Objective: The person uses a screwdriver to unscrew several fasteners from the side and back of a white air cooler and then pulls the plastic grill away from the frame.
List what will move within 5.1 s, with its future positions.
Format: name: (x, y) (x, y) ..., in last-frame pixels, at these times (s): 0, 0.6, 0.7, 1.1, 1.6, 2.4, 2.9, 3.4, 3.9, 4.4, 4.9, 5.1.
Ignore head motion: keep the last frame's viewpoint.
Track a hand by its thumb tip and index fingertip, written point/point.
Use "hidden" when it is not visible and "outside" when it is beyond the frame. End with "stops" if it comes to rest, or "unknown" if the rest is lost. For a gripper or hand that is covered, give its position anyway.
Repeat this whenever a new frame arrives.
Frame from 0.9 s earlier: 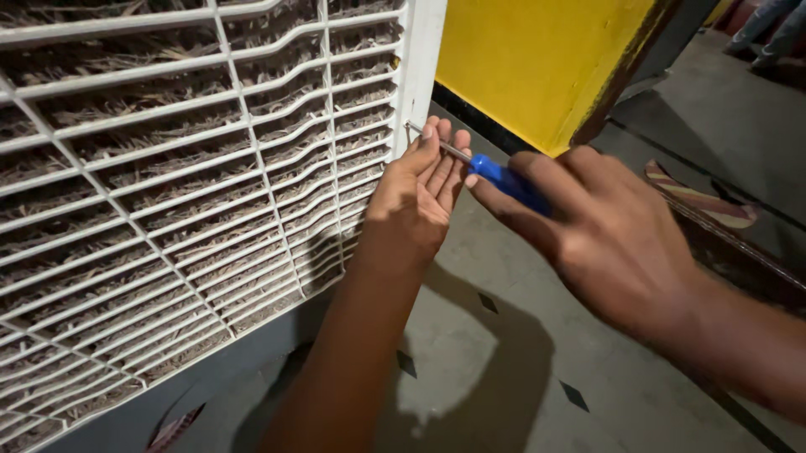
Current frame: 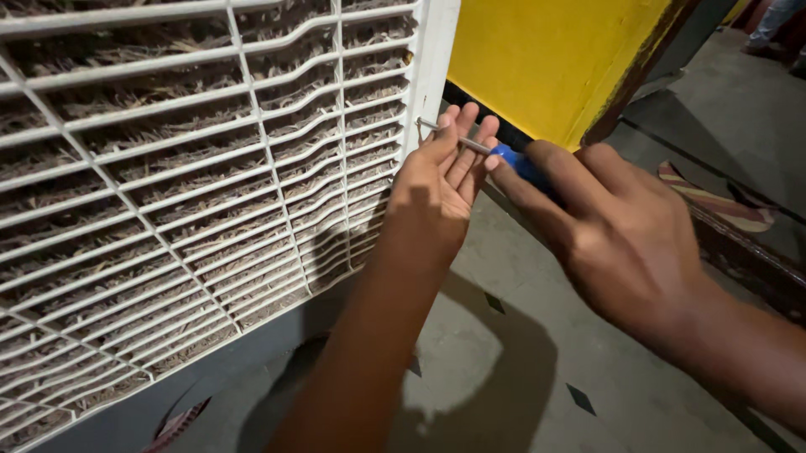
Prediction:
blue-handled screwdriver: (506, 156) (499, 173) (499, 177) (506, 158) (510, 169) (516, 174) (509, 172) (501, 175) (501, 184) (498, 200) (464, 261) (448, 272)
left hand: (444, 122)/(457, 111) (443, 126)/(459, 111) (442, 122)/(457, 117) (440, 125)/(454, 112) (439, 122)/(454, 107) (449, 115)/(459, 105) (451, 118)/(469, 121) (443, 122)/(457, 127) (444, 126)/(459, 126) (441, 134)/(456, 134) (428, 178)/(441, 178) (418, 187)/(435, 197)
right hand: (558, 221)/(504, 155) (516, 195)/(512, 174) (515, 203)/(513, 175) (545, 211)/(514, 178) (527, 176)/(511, 198) (529, 186)/(515, 171) (528, 218)/(502, 163) (531, 220)/(518, 185) (514, 225)/(528, 177) (530, 258)/(499, 224) (432, 126)/(438, 86) (423, 137)/(427, 108)

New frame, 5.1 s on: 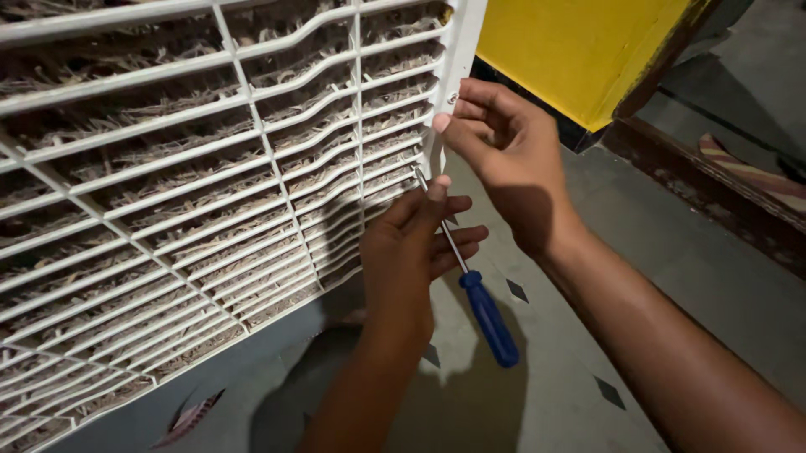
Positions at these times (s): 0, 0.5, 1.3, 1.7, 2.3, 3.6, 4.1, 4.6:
blue-handled screwdriver: (471, 281) (490, 263) (487, 244) (481, 142) hidden hidden hidden hidden
small metal screw: (452, 98) (462, 102) (474, 109) (549, 105) hidden hidden hidden hidden
white plastic grill with straw padding: (208, 170) (208, 170) (208, 170) (208, 170) (208, 170) (208, 170) (140, 72) (162, 105)
left hand: (437, 183)/(456, 193) (456, 172)/(470, 168) (458, 154)/(462, 142) (489, 164)/(475, 133) unknown
right hand: (443, 123)/(448, 88) (469, 95)/(442, 101) (463, 109)/(462, 106) (506, 122)/(507, 102) unknown

